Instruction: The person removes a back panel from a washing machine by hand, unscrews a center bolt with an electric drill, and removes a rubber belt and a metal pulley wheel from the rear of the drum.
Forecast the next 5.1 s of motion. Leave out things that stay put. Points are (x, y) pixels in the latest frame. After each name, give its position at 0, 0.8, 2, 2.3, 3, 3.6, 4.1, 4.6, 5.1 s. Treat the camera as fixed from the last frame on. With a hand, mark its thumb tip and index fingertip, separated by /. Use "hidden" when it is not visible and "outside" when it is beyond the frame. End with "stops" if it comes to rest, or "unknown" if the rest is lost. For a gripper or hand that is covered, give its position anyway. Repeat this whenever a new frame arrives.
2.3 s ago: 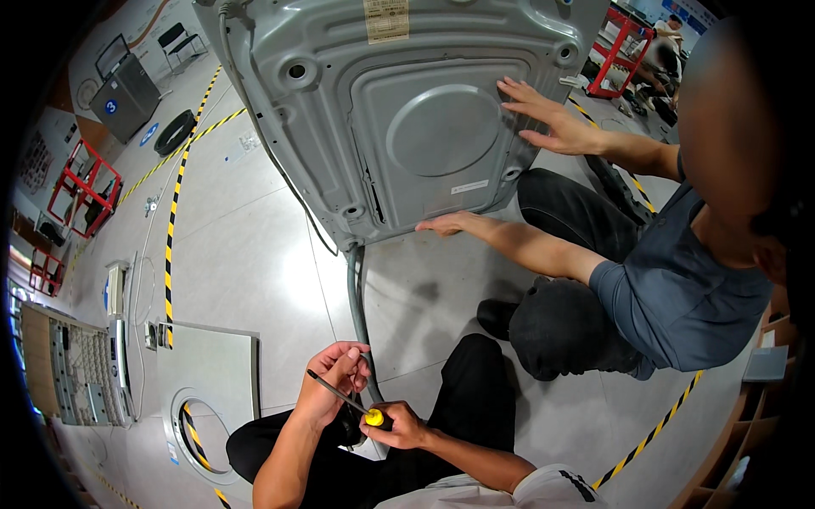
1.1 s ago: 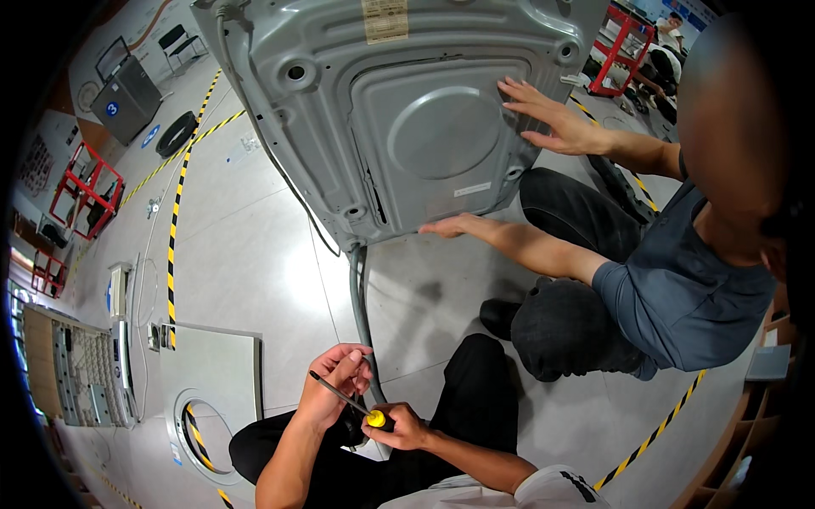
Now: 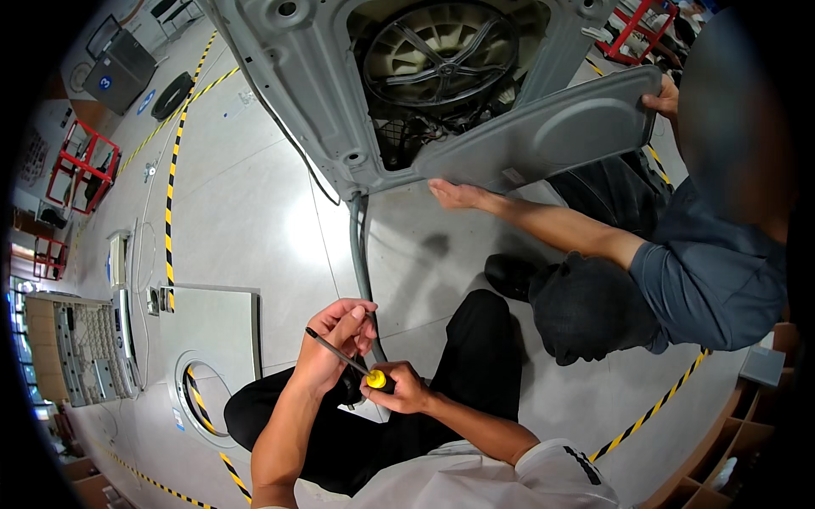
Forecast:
screwdriver with yellow and black handle: (359, 368) (358, 366) (385, 365) (423, 337) (403, 351) (407, 346) (414, 348) (447, 314) (428, 324)
left hand: (360, 308)/(373, 310) (363, 308)/(374, 310) (364, 307)/(376, 284) (321, 291)/(325, 270) (350, 310)/(357, 288) (374, 292)/(385, 276) (395, 342)/(404, 337) (409, 334)/(408, 335) (430, 316)/(425, 328)
right hand: (366, 390)/(369, 387) (366, 390)/(367, 385) (384, 391)/(386, 386) (416, 366)/(418, 363) (412, 372)/(422, 364) (414, 366)/(426, 360) (419, 366)/(430, 359) (434, 336)/(434, 343) (416, 360)/(417, 357)

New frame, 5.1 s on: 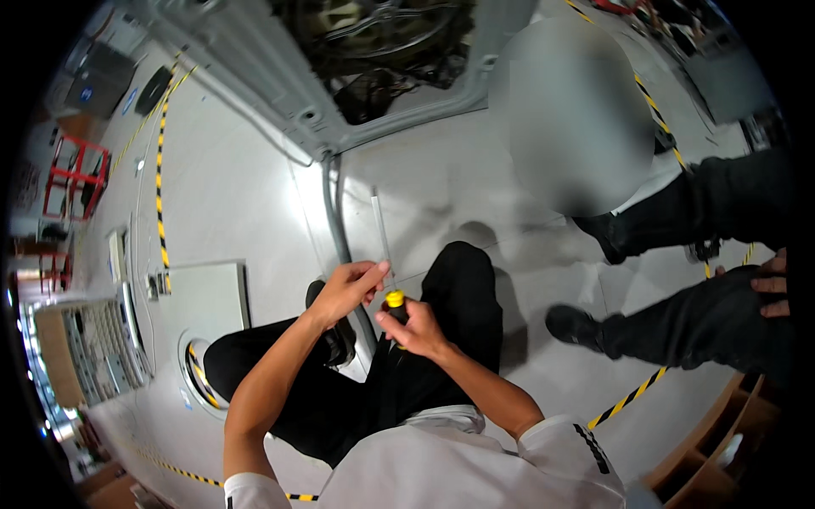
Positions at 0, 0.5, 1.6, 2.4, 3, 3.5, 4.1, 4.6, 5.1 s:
screwdriver with yellow and black handle: (391, 277) (391, 303) (344, 186) (359, 157) (451, 192) (467, 223) (382, 236) (487, 258) (530, 280)
left hand: (386, 268)/(387, 281) (442, 297)/(415, 326) (444, 131)/(434, 154) (444, 111)/(435, 136) (502, 150)/(473, 176) (512, 216)/(474, 251) (409, 218)/(403, 276) (516, 260)/(494, 289) (446, 305)/(439, 282)
right hand: (378, 315)/(383, 313) (416, 283)/(395, 301) (583, 169)/(580, 169) (599, 168)/(592, 175) (536, 322)/(544, 314) (511, 327)/(535, 314) (519, 325)/(541, 311) (506, 319)/(508, 289) (517, 303)/(521, 302)

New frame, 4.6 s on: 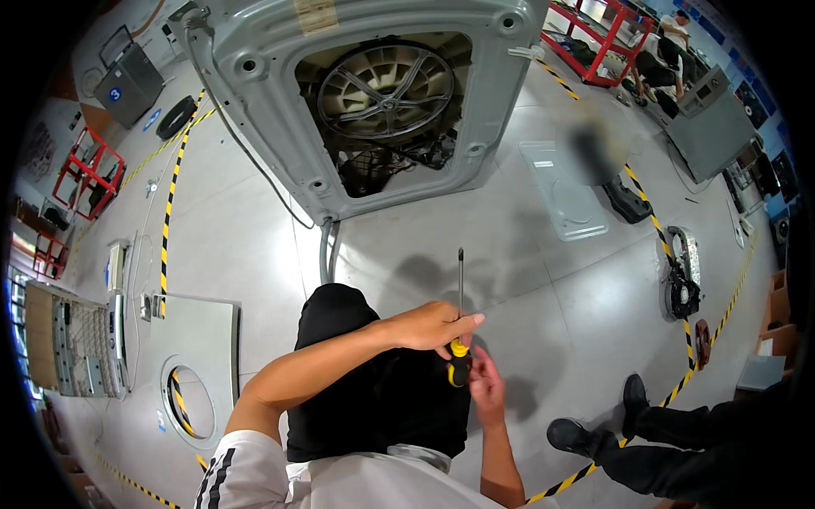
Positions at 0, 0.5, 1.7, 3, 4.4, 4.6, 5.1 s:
screwdriver with yellow and black handle: (460, 321) (506, 346) (490, 352) (494, 311) hidden hidden hidden
left hand: (479, 319)/(462, 344) (419, 356)/(416, 338) (437, 327)/(433, 317) (370, 189)/(375, 198) (117, 385)/(125, 391) (112, 338)/(118, 345) (100, 216)/(105, 222)
right hand: (472, 373)/(477, 348) (492, 366)/(497, 367) (478, 381)/(491, 378) (502, 498)/(512, 493) (295, 284)/(318, 277) (253, 250)/(269, 253) (229, 100)/(233, 104)

